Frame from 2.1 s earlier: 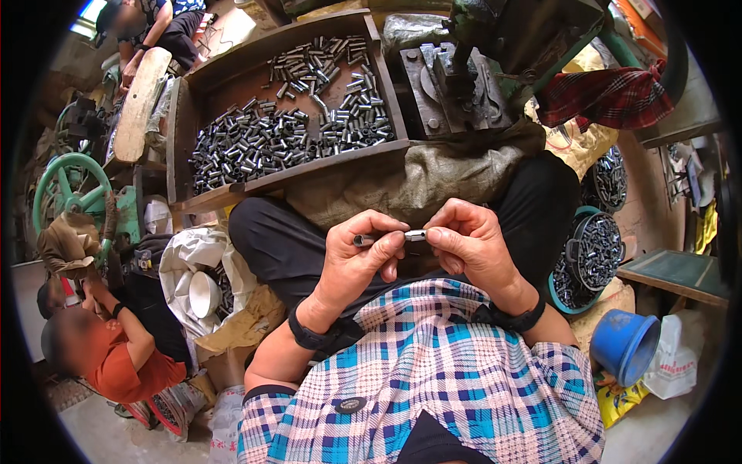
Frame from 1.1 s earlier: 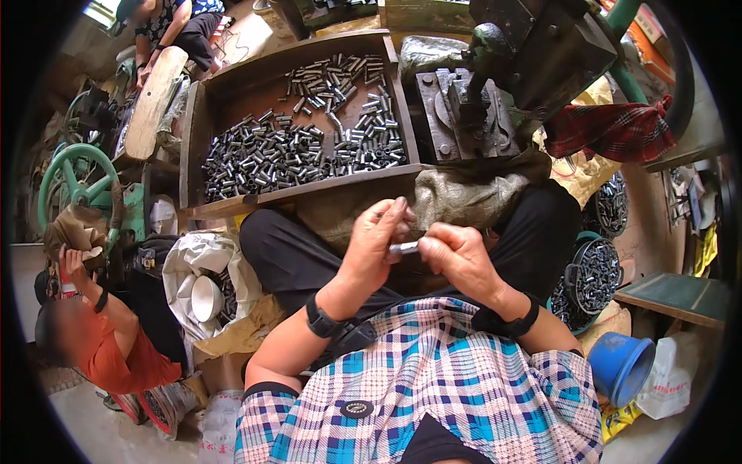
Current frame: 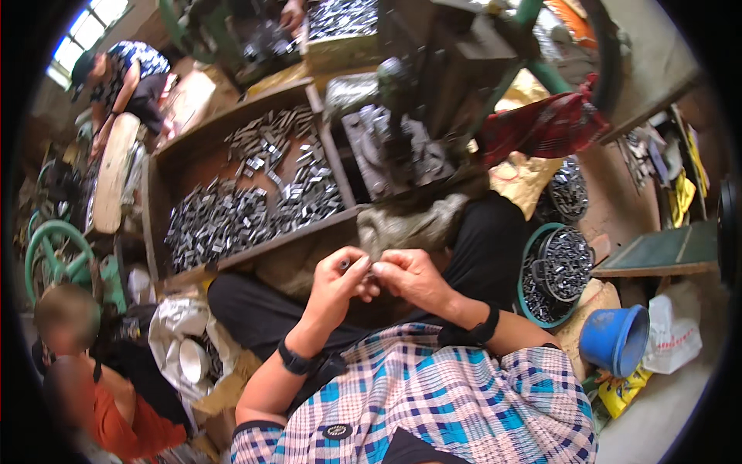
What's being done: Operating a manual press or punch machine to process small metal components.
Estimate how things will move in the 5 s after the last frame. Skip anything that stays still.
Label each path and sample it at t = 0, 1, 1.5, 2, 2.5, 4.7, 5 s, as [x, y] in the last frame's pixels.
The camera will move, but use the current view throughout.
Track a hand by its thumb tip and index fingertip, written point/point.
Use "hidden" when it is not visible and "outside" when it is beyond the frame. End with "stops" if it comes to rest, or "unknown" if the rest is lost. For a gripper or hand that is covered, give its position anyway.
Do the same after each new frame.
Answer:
press handwheel with red plaid cloth grip: [582, 114] [591, 123] [594, 50] [607, 68] [608, 72] [556, 85] [556, 85]
shiny metal sleeve: [372, 270] [363, 144] [374, 149] hidden hidden hidden hidden
dark metal tube: [345, 266] [340, 148] [352, 147] [360, 142] [351, 153] hidden hidden
left hand: [365, 258]/[370, 264] [356, 145]/[357, 145] [364, 149]/[365, 151] [374, 144]/[374, 145] [365, 152]/[360, 158] [306, 214]/[300, 210] [304, 217]/[298, 210]
right hand: [377, 267]/[380, 282] [566, 137]/[589, 119] [611, 62]/[606, 34] [623, 96]/[617, 73] [629, 104]/[629, 87] [312, 159]/[310, 157] [311, 169]/[309, 165]

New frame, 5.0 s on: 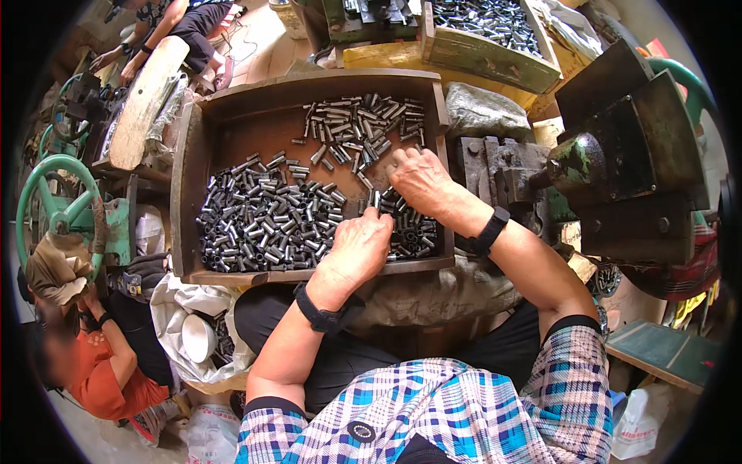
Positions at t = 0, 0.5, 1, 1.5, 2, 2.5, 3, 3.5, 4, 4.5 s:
shiny metal sleeve: hidden [433, 214] [426, 267] [427, 292] [429, 304] [429, 303] [439, 300] [437, 306] [444, 314] [442, 320]
dark metal tube: [374, 201] [398, 222] [409, 268] [410, 285] [411, 303] [414, 304] [415, 302] [421, 310] [432, 319] [397, 278]
left hand: [383, 238]/[379, 228] [398, 229]/[395, 222] [406, 265]/[408, 260] [420, 299]/[416, 283] [403, 301]/[409, 295] [408, 304]/[413, 297] [410, 306]/[414, 296] [421, 314]/[425, 302] [430, 321]/[433, 310] [443, 326]/[440, 312]
right hand: [404, 180]/[402, 174] [432, 221]/[431, 212] [444, 262]/[442, 257] [448, 285]/[449, 283] [449, 299]/[444, 297] [448, 296]/[444, 295] [458, 294]/[455, 292] [455, 297]/[451, 297] [459, 304]/[456, 304] [454, 311]/[454, 309]

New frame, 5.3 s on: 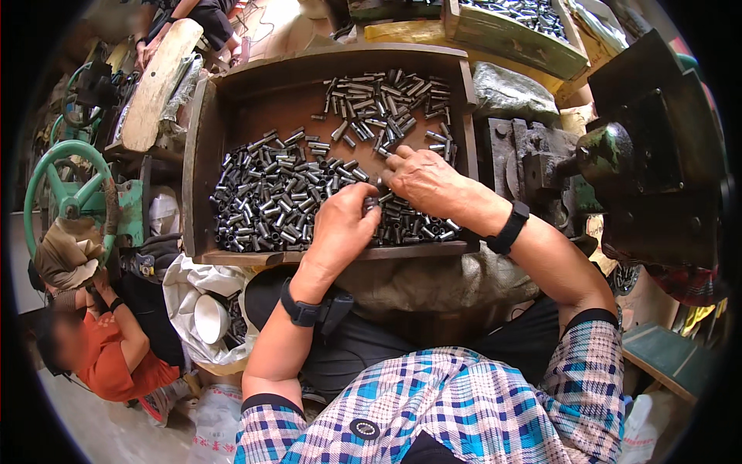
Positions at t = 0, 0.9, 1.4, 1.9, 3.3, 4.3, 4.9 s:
dark metal tube: [371, 202] [391, 210] [404, 253] [408, 277] [470, 334] [511, 266] [500, 222]
shiny metal sleeve: hidden [445, 216] [439, 262] [448, 280] [499, 341] [507, 310] [527, 232]
left hand: [377, 208]/[373, 193] [405, 216]/[398, 213] [416, 255]/[426, 252] [428, 278]/[434, 274] [489, 340]/[491, 333] [531, 264]/[523, 276] [520, 232]/[517, 227]
right hand: [402, 186]/[396, 179] [450, 221]/[443, 212] [462, 254]/[456, 253] [468, 273]/[464, 273] [515, 331]/[503, 346] [511, 309]/[501, 317] [656, 328]/[664, 309]

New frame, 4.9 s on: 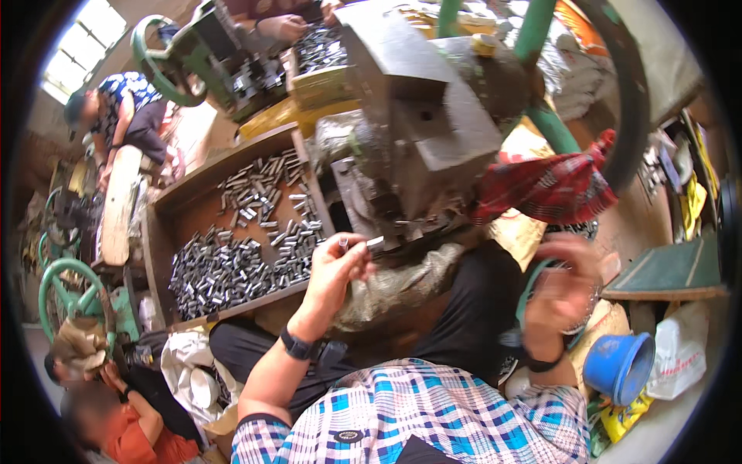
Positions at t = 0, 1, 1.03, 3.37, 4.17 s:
press handwheel with red plaid cloth grip: [591, 186] [588, 91] [583, 88] [557, 139] [557, 139]
dark metal tube: [343, 244] [342, 195] [342, 196] hidden hidden
shiny metal sleeve: [374, 241] [365, 197] [366, 197] hidden hidden
left hand: [363, 244]/[365, 241] [356, 199]/[359, 197] [357, 199]/[360, 196] [303, 258]/[298, 244] [312, 262]/[303, 252]
right hand: [543, 269]/[554, 242] [610, 69]/[601, 55] [607, 59]/[596, 47] unknown

